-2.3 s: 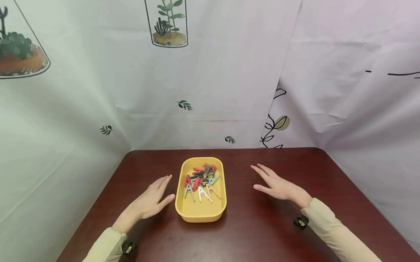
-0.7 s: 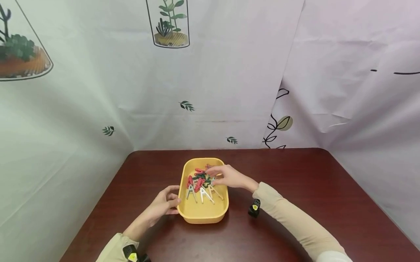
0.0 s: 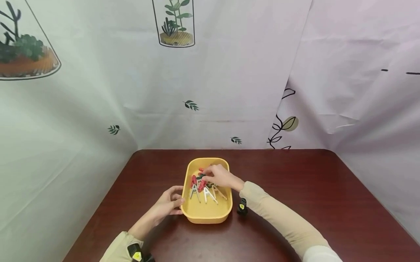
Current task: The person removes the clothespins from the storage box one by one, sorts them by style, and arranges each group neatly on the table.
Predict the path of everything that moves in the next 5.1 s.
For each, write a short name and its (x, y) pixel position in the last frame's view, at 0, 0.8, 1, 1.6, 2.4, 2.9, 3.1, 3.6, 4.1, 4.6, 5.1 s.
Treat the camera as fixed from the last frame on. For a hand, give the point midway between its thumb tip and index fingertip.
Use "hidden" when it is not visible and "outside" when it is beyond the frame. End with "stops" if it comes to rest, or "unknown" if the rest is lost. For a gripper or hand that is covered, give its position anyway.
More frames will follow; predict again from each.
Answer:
red clothespin: (202, 186) (204, 188) (206, 185) (215, 178) (237, 173) (251, 177) (253, 178) (251, 177) stops
right hand: (199, 179) (203, 187) (206, 184) (217, 179) (238, 176) (249, 180) (251, 181) (248, 183) (250, 172) (237, 168) (223, 170)

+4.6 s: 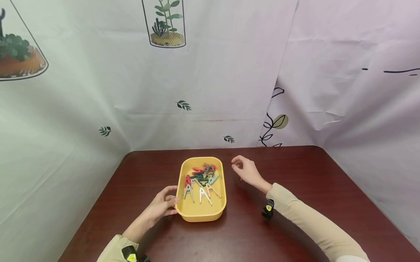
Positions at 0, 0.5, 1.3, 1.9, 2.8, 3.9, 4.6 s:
right hand: (230, 166) (216, 168) (198, 177) (200, 173) (197, 172) (205, 173) (206, 179)

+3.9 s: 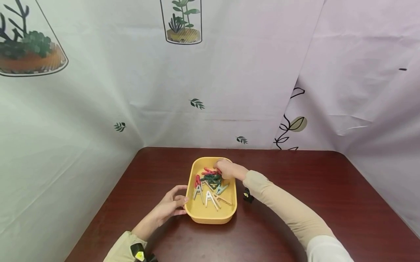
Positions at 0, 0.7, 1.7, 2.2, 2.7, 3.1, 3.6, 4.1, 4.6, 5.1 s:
red clothespin: (218, 172) (219, 175) (222, 170) (228, 168) (242, 169) (258, 172) (267, 175) (266, 177) (263, 178) hidden
right hand: (216, 174) (217, 180) (218, 172) (227, 170) (243, 173) (257, 176) (265, 180) (265, 184) (265, 182) (259, 173)

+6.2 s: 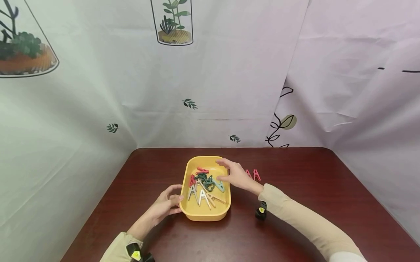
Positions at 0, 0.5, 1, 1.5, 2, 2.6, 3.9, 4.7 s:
red clothespin: (193, 180) (193, 180) (193, 180) (193, 180) (192, 180) (193, 177) (218, 170) (237, 171)
right hand: (214, 171) (200, 176) (192, 176) (188, 179) (188, 181) (189, 179) (216, 171) (236, 173)

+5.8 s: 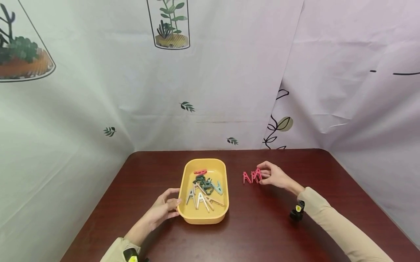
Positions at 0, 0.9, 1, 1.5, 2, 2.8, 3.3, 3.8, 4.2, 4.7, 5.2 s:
right hand: (257, 176) (261, 178) (260, 178) (261, 179) (261, 173) (247, 167) (232, 166) (218, 169) (210, 170) (201, 175) (196, 176)

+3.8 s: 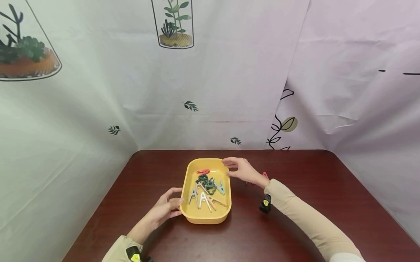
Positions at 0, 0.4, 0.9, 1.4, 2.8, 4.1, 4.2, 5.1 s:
red clothespin: (203, 172) (203, 172) (203, 172) (200, 172) (195, 184) (214, 176) (217, 177) (232, 183)
right hand: (221, 169) (212, 170) (204, 174) (199, 175) (190, 190) (211, 176) (213, 177) (230, 185)

